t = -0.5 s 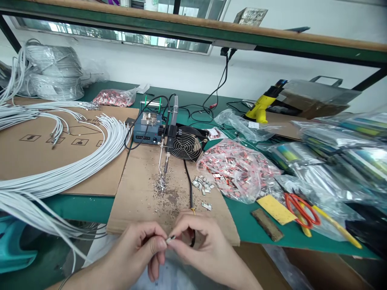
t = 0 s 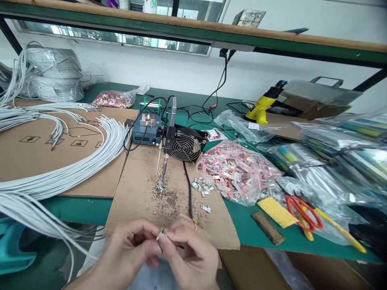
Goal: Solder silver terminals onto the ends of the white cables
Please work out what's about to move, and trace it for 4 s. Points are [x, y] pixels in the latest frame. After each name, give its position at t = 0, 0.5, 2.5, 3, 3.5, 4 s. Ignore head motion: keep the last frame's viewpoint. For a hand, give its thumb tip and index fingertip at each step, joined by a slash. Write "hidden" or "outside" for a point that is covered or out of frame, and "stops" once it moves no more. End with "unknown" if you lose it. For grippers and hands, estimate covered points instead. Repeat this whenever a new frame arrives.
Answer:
white cable: [160, 236] [159, 247] [144, 205] [126, 206] [128, 203] [130, 201]
silver terminal with orange insert: hidden hidden hidden [195, 176] [167, 177] [167, 176]
left hand: [170, 242]/[162, 247] [165, 244]/[156, 255] [146, 202]/[140, 210] [160, 180]/[157, 186] [162, 179]/[163, 189] [162, 177]/[163, 185]
right hand: [164, 236]/[165, 245] [159, 249]/[166, 254] [220, 174]/[218, 175] [197, 174]/[196, 175] [164, 178]/[166, 180] [164, 176]/[166, 178]

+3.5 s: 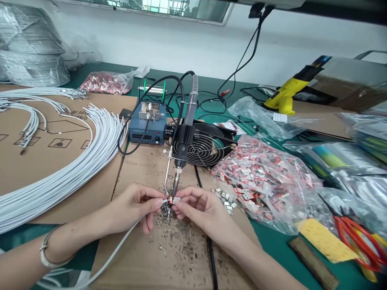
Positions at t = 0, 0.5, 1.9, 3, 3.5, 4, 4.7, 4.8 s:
left hand: [169, 204]/[169, 212] [170, 201]/[170, 206] [170, 204]/[169, 207] [170, 203]/[171, 202] [169, 203]/[171, 202] [169, 204]/[167, 209] [170, 202]/[171, 207] [171, 202]/[171, 208]

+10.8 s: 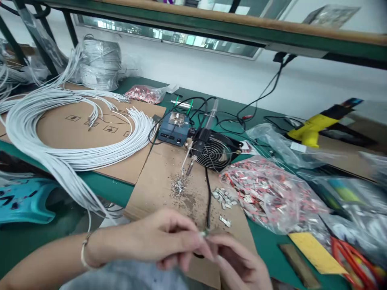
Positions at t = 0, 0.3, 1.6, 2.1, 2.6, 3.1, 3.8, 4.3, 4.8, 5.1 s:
white cable: [202, 234] [183, 241] [181, 242] [174, 220] [169, 204] [144, 196] [147, 191] stops
silver terminal with orange insert: hidden hidden hidden [254, 196] [254, 188] [196, 191] [190, 178] [190, 176] stops
left hand: [207, 236]/[209, 260] [188, 243]/[177, 248] [193, 254]/[171, 253] unknown

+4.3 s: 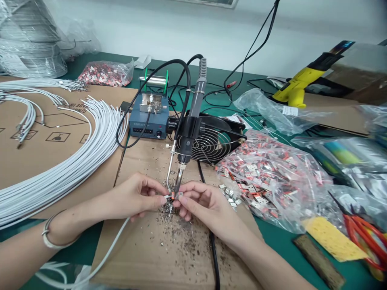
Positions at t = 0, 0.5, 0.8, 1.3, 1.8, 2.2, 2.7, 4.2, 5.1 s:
left hand: [172, 199]/[168, 200] [173, 201]/[169, 201] [173, 201]/[168, 200] [173, 201]/[167, 200] [173, 203]/[172, 203] [172, 205]/[171, 205] [173, 204]/[170, 205] [173, 207]/[169, 210] [175, 204]/[170, 206]

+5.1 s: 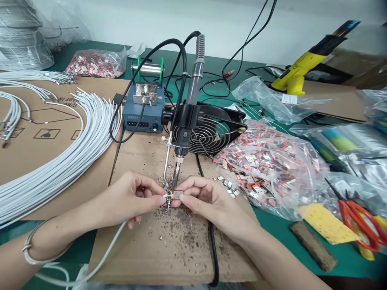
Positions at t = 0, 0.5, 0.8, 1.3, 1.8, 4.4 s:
right hand: [178, 197]/[176, 192] [168, 200]/[173, 194] [172, 196]/[172, 191] [175, 197]/[174, 193] [176, 198]/[174, 194] outside

